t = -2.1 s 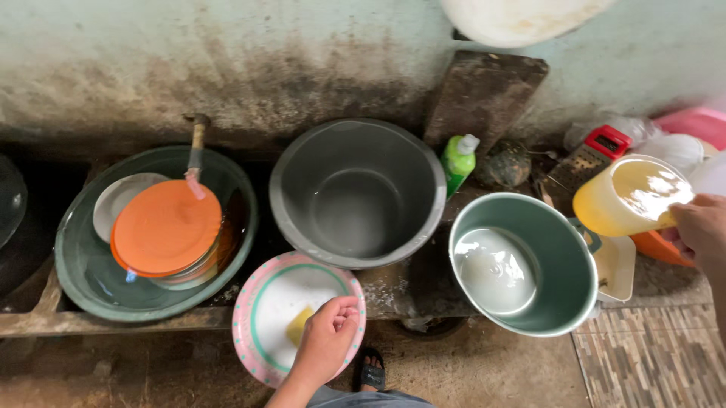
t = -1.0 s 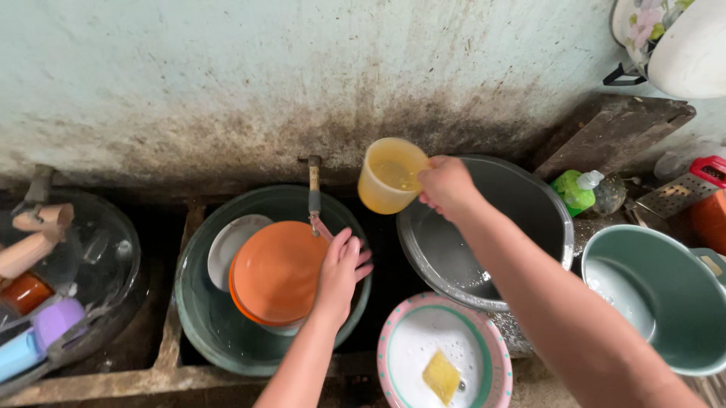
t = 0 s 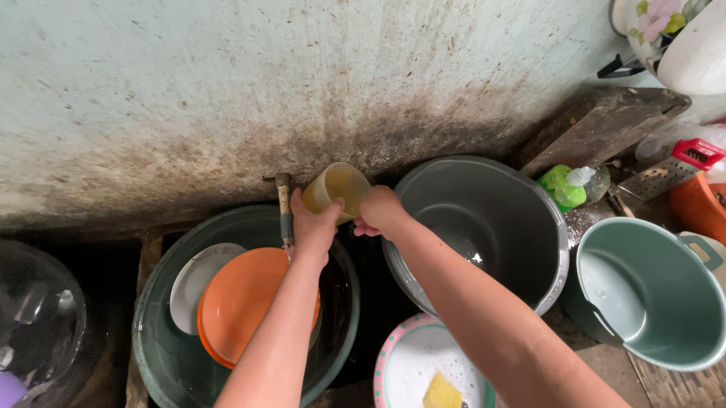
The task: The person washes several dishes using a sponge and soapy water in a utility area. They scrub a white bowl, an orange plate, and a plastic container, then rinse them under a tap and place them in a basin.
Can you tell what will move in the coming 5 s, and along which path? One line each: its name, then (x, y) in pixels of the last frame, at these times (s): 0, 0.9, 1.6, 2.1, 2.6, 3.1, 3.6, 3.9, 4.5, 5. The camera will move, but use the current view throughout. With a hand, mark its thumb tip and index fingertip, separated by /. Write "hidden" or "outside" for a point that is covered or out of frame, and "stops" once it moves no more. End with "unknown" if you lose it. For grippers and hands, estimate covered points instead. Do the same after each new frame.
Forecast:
translucent plastic container: (337, 190) (354, 199) (378, 222) (432, 335) (469, 372) (468, 363) (463, 380) (459, 390) (458, 398) outside
yellow sponge: (442, 392) (442, 392) (457, 374) (474, 353) (457, 400) (468, 396) outside outside outside outside
left hand: (339, 201)/(300, 191) (369, 230)/(350, 183) (387, 243)/(330, 213) (427, 365)/(391, 313) (422, 386)/(413, 331) (443, 368)/(440, 326) (437, 383)/(429, 341) (430, 399)/(428, 366) (422, 399)/(440, 382) outside/(416, 378)
right hand: (364, 201)/(355, 207) (413, 235)/(410, 208) (451, 404)/(439, 367) (481, 363)/(475, 335) outside/(458, 390) outside/(456, 377) outside outside outside outside

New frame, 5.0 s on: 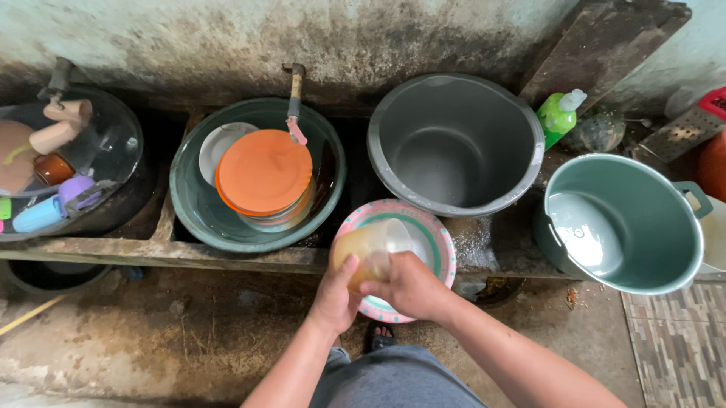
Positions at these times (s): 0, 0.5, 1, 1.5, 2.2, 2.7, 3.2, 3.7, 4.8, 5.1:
translucent plastic container: (372, 252) (363, 270) (363, 267) (370, 261) (360, 234) (359, 240) (336, 200) (352, 179) (378, 247) (374, 242)
yellow sponge: (372, 266) (350, 275) (346, 275) (356, 268) (358, 253) (349, 258) (401, 238) (407, 248) (363, 234) (357, 237)
left hand: (348, 252)/(353, 226) (335, 253)/(348, 235) (333, 248)/(348, 231) (340, 246)/(355, 230) (333, 235)/(331, 211) (324, 234)/(333, 220) (318, 196)/(310, 193) (346, 172)/(317, 159) (355, 238)/(361, 210) (346, 227)/(360, 210)
right hand: (367, 293)/(366, 280) (396, 293)/(375, 289) (353, 270)/(345, 260) (370, 293)/(358, 282) (356, 270)/(366, 255) (359, 285)/(348, 266) (405, 244)/(402, 233) (414, 257)/(411, 237) (370, 247)/(364, 237) (369, 261)/(361, 244)

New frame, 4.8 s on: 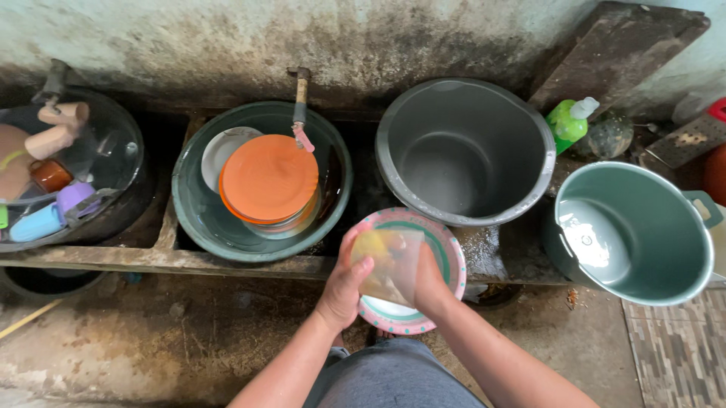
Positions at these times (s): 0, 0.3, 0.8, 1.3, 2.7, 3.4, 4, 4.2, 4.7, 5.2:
translucent plastic container: (387, 263) (382, 258) (377, 253) (378, 246) (388, 243) (382, 232) (388, 247) (379, 235) (381, 250) (384, 247)
yellow sponge: (370, 248) (364, 251) (359, 240) (357, 245) (393, 266) (395, 248) (373, 267) (376, 250) (358, 263) (362, 259)
left hand: (364, 256)/(368, 224) (355, 244)/(367, 224) (350, 246)/(360, 219) (344, 233)/(359, 213) (364, 230)/(378, 223) (350, 224)/(359, 209) (362, 234)/(375, 217) (354, 234)/(360, 200) (347, 227)/(363, 215) (340, 234)/(360, 216)
right hand: (377, 262)/(371, 251) (376, 276)/(368, 259) (388, 232)/(369, 233) (363, 261)/(355, 244) (372, 288)/(362, 267) (380, 271)/(392, 232) (373, 297)/(354, 269) (367, 273)/(368, 258) (392, 293)/(367, 272) (372, 299)/(361, 279)

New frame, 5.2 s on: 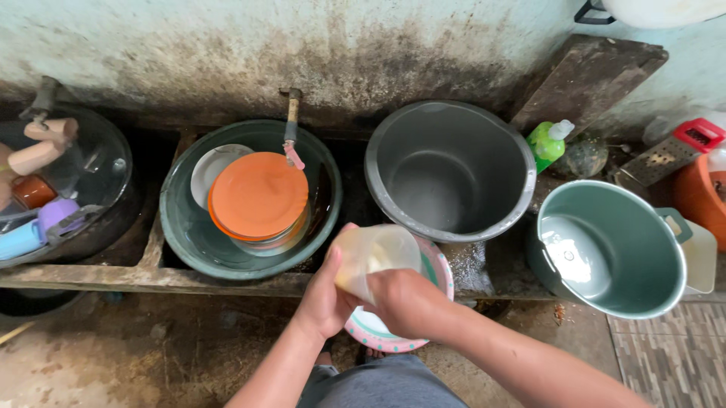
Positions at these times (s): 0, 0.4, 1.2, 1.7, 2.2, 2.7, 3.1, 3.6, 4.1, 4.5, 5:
translucent plastic container: (375, 261) (369, 268) (376, 274) (372, 268) (377, 258) (371, 263) (369, 247) (344, 206) (351, 207) (369, 247) (389, 287)
yellow sponge: (354, 273) (344, 275) (356, 282) (354, 278) (358, 263) (353, 270) (360, 269) (379, 210) (393, 270) (414, 240) (401, 235)
left hand: (333, 249)/(352, 231) (334, 246)/(349, 229) (343, 254)/(361, 235) (337, 250)/(351, 239) (343, 242)/(359, 229) (336, 238)/(355, 227) (342, 240)/(352, 225) (342, 204)/(315, 183) (361, 226)/(332, 189) (362, 249)/(341, 239) (393, 247)/(380, 255)
right hand: (363, 312)/(353, 293) (377, 328)/(365, 289) (354, 278)/(341, 271) (364, 300)/(351, 276) (373, 251)/(362, 246) (375, 288)/(346, 276) (360, 283)/(361, 257) (365, 223)/(373, 198) (405, 284)/(397, 269) (409, 250)/(410, 234) (412, 226)/(399, 238)

